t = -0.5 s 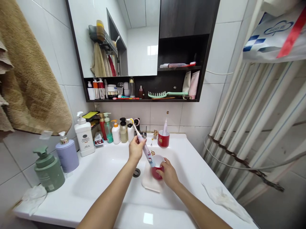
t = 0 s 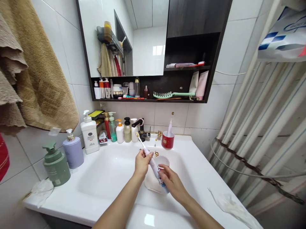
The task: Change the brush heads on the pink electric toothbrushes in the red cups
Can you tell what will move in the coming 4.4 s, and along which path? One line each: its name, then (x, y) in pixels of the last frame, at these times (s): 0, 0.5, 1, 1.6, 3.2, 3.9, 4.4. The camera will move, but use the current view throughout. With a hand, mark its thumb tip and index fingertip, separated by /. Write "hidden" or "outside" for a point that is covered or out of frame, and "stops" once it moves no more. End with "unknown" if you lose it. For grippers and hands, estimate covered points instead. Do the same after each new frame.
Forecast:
pink patterned electric toothbrush handle: (155, 168) (154, 173) (151, 172) (150, 173) (159, 165) (165, 152) (165, 155)
white brush head, tan bristles: (140, 139) (138, 150) (136, 149) (135, 150) (142, 149) hidden hidden
left hand: (153, 153)/(150, 153) (144, 157)/(145, 158) (141, 156)/(142, 158) (140, 157)/(141, 158) (144, 155)/(145, 156) (155, 142)/(153, 141) unknown
right hand: (161, 172)/(158, 167) (157, 182)/(159, 188) (155, 181)/(156, 188) (154, 182)/(155, 189) (162, 174)/(163, 182) (167, 167)/(162, 170) (166, 170)/(163, 173)

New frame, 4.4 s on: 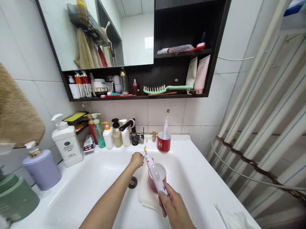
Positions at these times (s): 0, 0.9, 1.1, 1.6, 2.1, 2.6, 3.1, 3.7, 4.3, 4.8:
red cup with gold handle: (157, 178) (157, 178) (157, 178) (157, 178) (157, 178) (157, 178) (157, 178) (157, 178) (161, 186) (183, 158)
pink patterned electric toothbrush handle: (156, 176) (140, 201) (139, 198) (140, 199) (142, 198) (144, 196) (143, 197) (153, 175) (158, 160) (183, 139)
white brush head, yellow bristles: (142, 148) (117, 167) (117, 167) (118, 167) (120, 165) (123, 163) (124, 163) (143, 136) (156, 137) (184, 119)
right hand: (160, 191)/(156, 193) (146, 214)/(148, 224) (146, 214)/(147, 223) (147, 213)/(147, 222) (147, 210)/(147, 216) (148, 210)/(148, 213) (147, 210)/(148, 219) (152, 178)/(150, 182) (157, 166)/(155, 164) (181, 144)/(180, 141)

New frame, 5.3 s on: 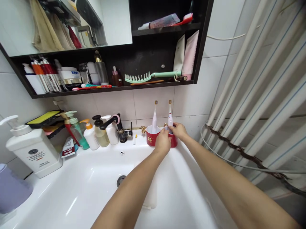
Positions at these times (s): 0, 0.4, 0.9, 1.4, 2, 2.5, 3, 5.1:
red cup with gold handle: (173, 139) (166, 138) stops
red cup with gold handle: (153, 136) (153, 136) (153, 136) (150, 137) (149, 140) (142, 179) (144, 176) (144, 176)
pink and blue electric toothbrush handle: (154, 123) (154, 123) (154, 123) (154, 123) (152, 124) (141, 159) (133, 168) (138, 182)
white brush head, brownish bristles: (156, 106) (156, 106) (156, 106) (156, 106) (152, 107) (132, 137) (100, 138) (134, 142)
left hand: (169, 138)/(170, 135) (144, 143)/(145, 136) (133, 168)/(133, 161) (133, 166)/(133, 160) (137, 162)/(137, 157) (141, 155)/(139, 151) (118, 159)/(121, 152) (136, 146)/(134, 147)
right hand: (169, 125)/(169, 125) (164, 127)/(164, 122) (142, 145)/(139, 139) (149, 135)/(149, 130) (150, 140)/(147, 140) (143, 183)/(139, 185) (136, 190)/(134, 180) (136, 203)/(133, 202)

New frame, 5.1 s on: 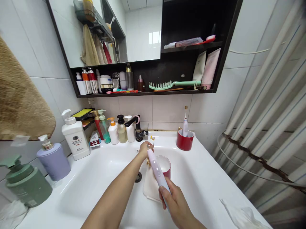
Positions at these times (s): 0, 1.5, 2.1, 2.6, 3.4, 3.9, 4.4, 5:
pink and blue electric toothbrush handle: (158, 173) (158, 176) (148, 189) (147, 187) (148, 185) (149, 188) (149, 187) (150, 186)
white brush head, tan bristles: hidden (137, 155) (127, 154) (128, 153) (129, 153) (130, 153) stops
left hand: (154, 145)/(152, 145) (139, 163)/(141, 166) (132, 159)/(132, 162) (133, 158)/(132, 161) (136, 159)/(134, 163) (137, 160)/(136, 164) (138, 160)/(136, 164) (140, 161)/(139, 165)
right hand: (161, 186)/(157, 187) (160, 185)/(158, 185) (152, 196)/(154, 204) (152, 195)/(154, 204) (151, 195)/(153, 201) (151, 194)/(153, 202) (152, 195)/(152, 201) (151, 194)/(152, 198)

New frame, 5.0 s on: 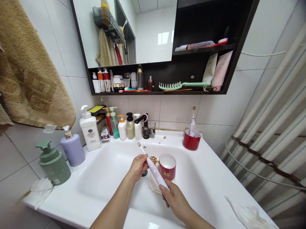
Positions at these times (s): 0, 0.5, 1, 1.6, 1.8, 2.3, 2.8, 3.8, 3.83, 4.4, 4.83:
red cup with gold handle: (191, 141) (191, 141) (191, 141) (191, 141) (191, 141) (191, 141) (191, 141) (190, 142) (191, 141) (197, 150) (173, 169)
red cup with gold handle: (167, 167) (167, 167) (168, 169) (175, 142) (175, 139) stops
pink patterned electric toothbrush handle: (192, 128) (192, 128) (192, 128) (192, 128) (192, 128) (192, 128) (192, 128) (192, 128) (192, 128) (202, 136) (172, 147)
pink and blue electric toothbrush handle: (158, 177) (163, 188) (169, 150) (175, 128) (176, 124) stops
white brush head, tan bristles: (141, 148) (149, 147) (170, 124) (175, 111) (179, 110) stops
white brush head, yellow bristles: (194, 111) (194, 111) (194, 111) (194, 111) (194, 111) (194, 111) (194, 111) (194, 111) (194, 111) (206, 115) (169, 131)
left hand: (148, 154)/(147, 159) (154, 154)/(154, 159) (165, 173)/(166, 166) (174, 142)/(174, 141) (175, 138)/(175, 137) (173, 139)/(172, 130) (193, 126)/(172, 102) (165, 157)/(170, 174) (165, 159)/(170, 176) (170, 168)/(169, 174) (182, 157)/(175, 146)
right hand: (159, 183)/(159, 188) (160, 179)/(157, 185) (167, 148)/(167, 147) (174, 130)/(174, 130) (175, 127)/(176, 127) (177, 127)/(178, 123) (193, 126)/(210, 101) (191, 136)/(193, 137) (191, 137)/(193, 136) (199, 152)/(201, 150) (180, 179)/(180, 172)

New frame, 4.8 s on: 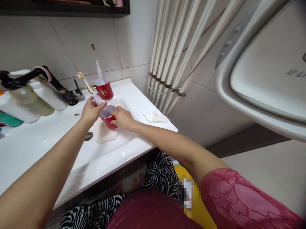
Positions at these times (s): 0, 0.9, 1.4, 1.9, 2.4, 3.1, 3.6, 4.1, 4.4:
pink patterned electric toothbrush handle: (97, 99) (70, 103) (92, 130) (91, 134) (90, 135) (110, 114) (109, 111) (112, 106) (110, 107)
white brush head, yellow bristles: (84, 80) outside (46, 117) (46, 119) (44, 120) (77, 109) (85, 95) stops
left hand: (106, 102)/(98, 96) (54, 97)/(49, 93) (64, 120)/(74, 119) (63, 122)/(70, 124) (61, 122)/(68, 126) (81, 114)/(84, 120) (86, 101)/(87, 105) (107, 81)/(104, 85) (107, 78)/(106, 81)
right hand: (111, 122)/(112, 116) (113, 116)/(108, 113) (101, 133)/(105, 140) (98, 139)/(103, 142) (98, 139)/(105, 144) (113, 119)/(116, 125) (113, 116)/(117, 123) (115, 112)/(117, 119) (114, 112)/(116, 119)

